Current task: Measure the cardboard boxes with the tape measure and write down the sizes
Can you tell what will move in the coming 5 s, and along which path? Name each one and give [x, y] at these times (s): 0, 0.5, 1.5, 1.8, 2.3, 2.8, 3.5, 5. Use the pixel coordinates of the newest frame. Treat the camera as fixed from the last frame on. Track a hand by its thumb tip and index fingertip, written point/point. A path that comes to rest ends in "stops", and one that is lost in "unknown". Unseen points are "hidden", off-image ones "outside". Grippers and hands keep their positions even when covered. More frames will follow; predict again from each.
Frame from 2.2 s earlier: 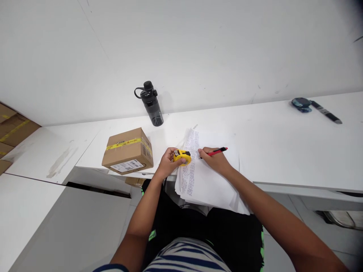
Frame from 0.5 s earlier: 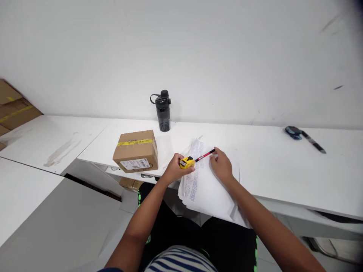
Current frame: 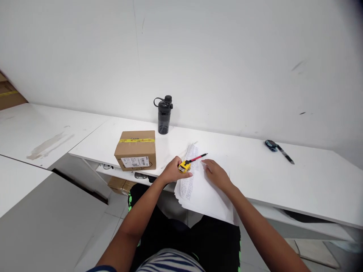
yellow tape measure: [184, 167] [168, 184] [164, 141] [162, 139] [136, 172] [142, 157] [152, 141] [143, 137]
small cardboard box with yellow tape and white label: [136, 150] [136, 150] [136, 150] [136, 150] [136, 150] [136, 150] [121, 155] [122, 151]
left hand: [191, 175]/[179, 166] [174, 208]/[159, 183] [120, 146]/[117, 153] [119, 146]/[117, 154] [137, 127]/[134, 133] [138, 123]/[135, 129] [86, 151]/[113, 150] unknown
right hand: [205, 167]/[199, 161] [169, 196]/[163, 177] [166, 145]/[163, 132] [164, 144]/[162, 131] [130, 176]/[131, 162] [137, 162]/[143, 146] [147, 140]/[154, 133] [144, 142]/[140, 127]

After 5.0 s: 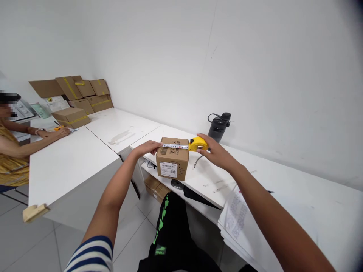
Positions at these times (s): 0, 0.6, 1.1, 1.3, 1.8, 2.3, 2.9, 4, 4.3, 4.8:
yellow tape measure: [198, 144] [223, 214] [235, 216] [235, 198] [239, 185] [240, 184] [227, 170] [217, 166] [219, 167] [215, 168]
red and black pen: [269, 192] [269, 192] [269, 192] [269, 192] [295, 210] [289, 207] [291, 209] [295, 209] [295, 209] [296, 211]
right hand: [199, 149]/[197, 134] [224, 221]/[229, 202] [249, 238]/[250, 212] [267, 201]/[259, 185] [271, 190]/[263, 194] [263, 193]/[260, 203] [264, 194]/[261, 204] [267, 195]/[265, 206] [269, 195]/[267, 206] [268, 194]/[263, 204]

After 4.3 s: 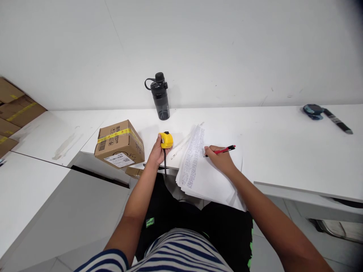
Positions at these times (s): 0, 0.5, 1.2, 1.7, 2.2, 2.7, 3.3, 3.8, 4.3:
yellow tape measure: [166, 141] [164, 142] [164, 144] [157, 148] [158, 148] [164, 148] stops
red and black pen: [221, 151] [221, 153] [218, 155] [218, 156] [219, 156] [218, 155] [218, 151] [208, 155] [208, 155]
left hand: [160, 133]/[166, 134] [158, 135]/[166, 136] [159, 137]/[166, 138] [152, 137]/[161, 142] [152, 136]/[162, 142] [154, 135]/[168, 141] [156, 137]/[168, 140] [162, 140]/[171, 142] [159, 139]/[167, 142]
right hand: [206, 147]/[207, 157] [204, 147]/[204, 156] [201, 150]/[202, 158] [201, 150]/[202, 157] [203, 148]/[201, 154] [202, 149]/[201, 155] [210, 146]/[212, 137] [177, 162]/[176, 143] [166, 161]/[167, 145]

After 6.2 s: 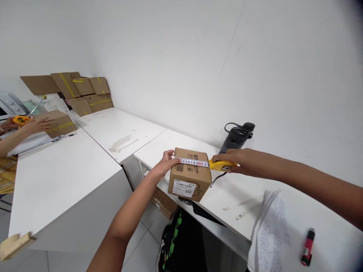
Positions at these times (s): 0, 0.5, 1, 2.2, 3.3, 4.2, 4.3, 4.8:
yellow tape measure: [222, 165] [226, 173] [199, 192] [192, 185] [188, 219] [190, 172] [191, 165] [192, 160]
left hand: [182, 159]/[175, 154] [176, 159]/[169, 163] [199, 143]/[195, 140] [202, 152]/[194, 154] [201, 152]/[192, 154] [200, 153]/[193, 154] [199, 154]/[194, 154] [191, 157]/[191, 154]
right hand: [229, 168]/[210, 163] [236, 179]/[215, 171] [200, 199]/[203, 180] [193, 188]/[196, 174] [189, 219]/[193, 204] [192, 173]/[195, 167] [192, 165]/[194, 162] [192, 155]/[193, 153]

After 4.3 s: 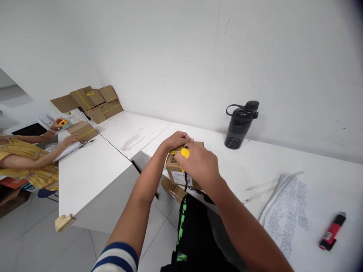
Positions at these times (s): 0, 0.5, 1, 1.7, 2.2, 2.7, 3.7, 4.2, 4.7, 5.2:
yellow tape measure: [185, 153] [186, 149] [195, 151] [221, 238] [261, 262] outside [308, 209] [265, 178] [272, 173] outside
small cardboard box with yellow tape and white label: [183, 164] [183, 164] [183, 164] [183, 164] [183, 164] [190, 170] [217, 169] stops
left hand: [193, 142]/[189, 143] [187, 146]/[187, 143] [192, 142]/[189, 146] [204, 196]/[195, 200] [213, 202]/[197, 171] [180, 176]/[173, 167] [188, 165]/[185, 173] [200, 161]/[194, 163] [200, 157]/[194, 161] outside
right hand: [180, 153]/[186, 150] [182, 144]/[185, 142] [192, 143]/[193, 142] [234, 251]/[221, 225] unknown

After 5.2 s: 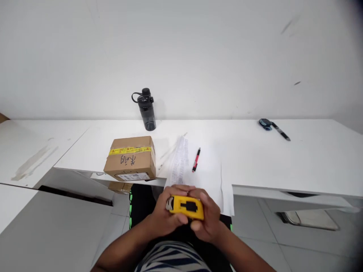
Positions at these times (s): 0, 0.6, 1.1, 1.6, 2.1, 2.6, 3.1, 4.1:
yellow tape measure: [186, 207] [182, 152] [178, 150] [179, 150] [179, 150] [179, 151] stops
red and black pen: [196, 159] [196, 147] [203, 143] [202, 143] [202, 142] [203, 142] [203, 142] [206, 141]
left hand: [185, 219]/[186, 193] [181, 143]/[178, 148] [173, 139]/[173, 146] [175, 138]/[174, 146] [175, 139]/[174, 146] [175, 139]/[174, 147] [175, 140]/[174, 146] [176, 144]/[176, 146]
right hand: [198, 224]/[196, 195] [200, 148]/[194, 144] [195, 137]/[192, 144] [192, 141]/[194, 149] [194, 140]/[194, 148] [194, 140]/[195, 149] [194, 140]/[195, 149] [197, 138]/[197, 147]

